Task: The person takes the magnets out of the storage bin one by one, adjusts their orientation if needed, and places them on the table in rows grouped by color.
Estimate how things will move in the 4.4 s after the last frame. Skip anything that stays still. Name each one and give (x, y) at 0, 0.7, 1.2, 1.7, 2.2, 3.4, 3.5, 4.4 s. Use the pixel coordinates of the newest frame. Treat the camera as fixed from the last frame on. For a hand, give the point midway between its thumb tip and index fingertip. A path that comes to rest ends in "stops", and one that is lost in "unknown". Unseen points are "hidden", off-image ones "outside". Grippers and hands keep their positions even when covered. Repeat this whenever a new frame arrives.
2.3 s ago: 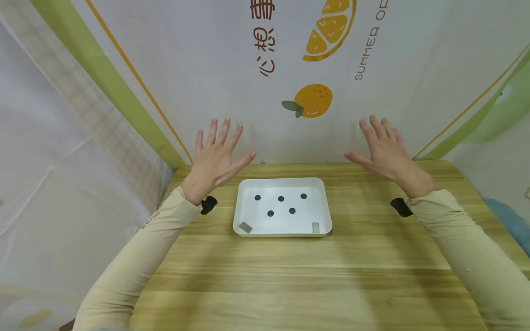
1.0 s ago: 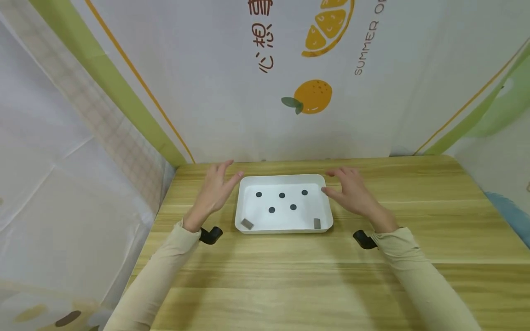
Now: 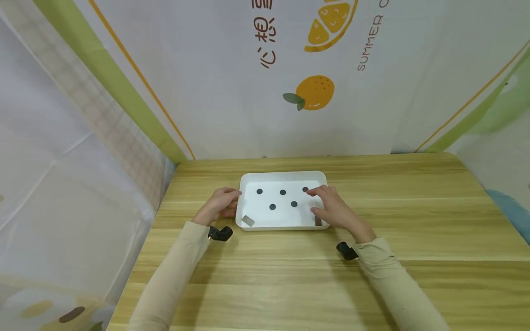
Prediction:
right hand: (306, 202) (313, 217) (313, 222) (314, 222) stops

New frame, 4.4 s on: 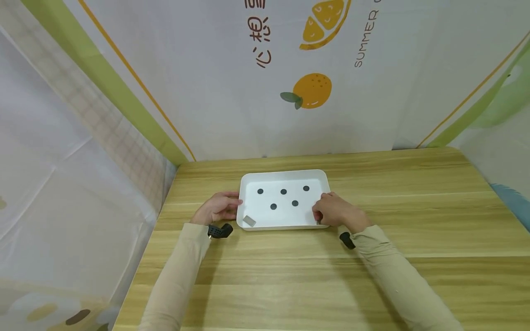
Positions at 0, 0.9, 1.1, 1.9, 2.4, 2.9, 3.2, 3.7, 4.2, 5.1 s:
silver rectangular magnet: (319, 220) (317, 217) (317, 215) (315, 207) (318, 206) (325, 202) (329, 199) (338, 190) (346, 186) (352, 184)
right hand: (318, 222) (315, 218) (314, 217) (309, 211) (312, 210) (319, 207) (323, 202) (331, 192) (340, 187) (347, 184)

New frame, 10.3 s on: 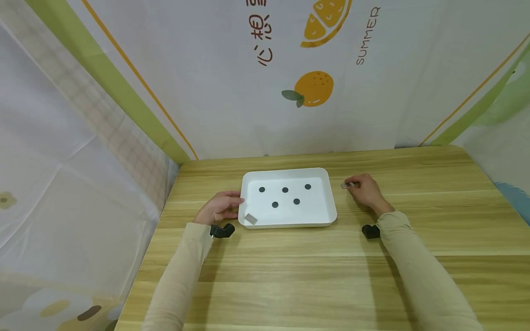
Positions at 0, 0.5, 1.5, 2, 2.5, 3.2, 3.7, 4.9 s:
right hand: (345, 185) (348, 185) (349, 177) (329, 174) (298, 184) (264, 206) (254, 217) (246, 221)

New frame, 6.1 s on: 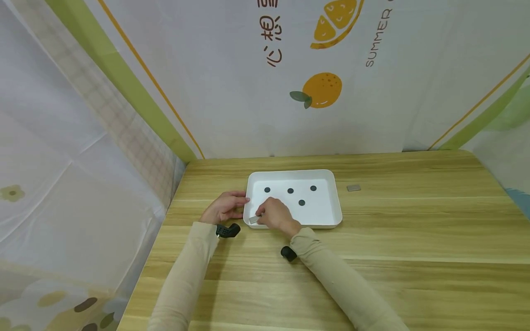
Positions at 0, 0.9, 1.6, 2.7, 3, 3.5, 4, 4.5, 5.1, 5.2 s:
silver rectangular magnet: (255, 220) (256, 219) (256, 219) (257, 217) (257, 214) (259, 210) (266, 205) (274, 197) (287, 190) (289, 189)
right hand: (253, 220) (255, 221) (254, 222) (254, 218) (256, 215) (257, 212) (262, 207) (270, 198) (283, 190) (284, 189)

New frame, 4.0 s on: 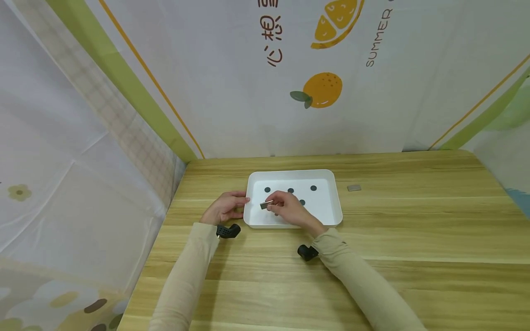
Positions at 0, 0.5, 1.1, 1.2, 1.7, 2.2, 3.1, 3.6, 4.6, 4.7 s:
silver rectangular magnet: (267, 205) (275, 197) (288, 190) (289, 189) (301, 183) (312, 181) (331, 181) (341, 183) (363, 183) (365, 182)
right hand: (262, 207) (270, 198) (283, 190) (285, 188) (297, 183) (306, 182) (323, 182) (334, 183) (356, 183) (358, 183)

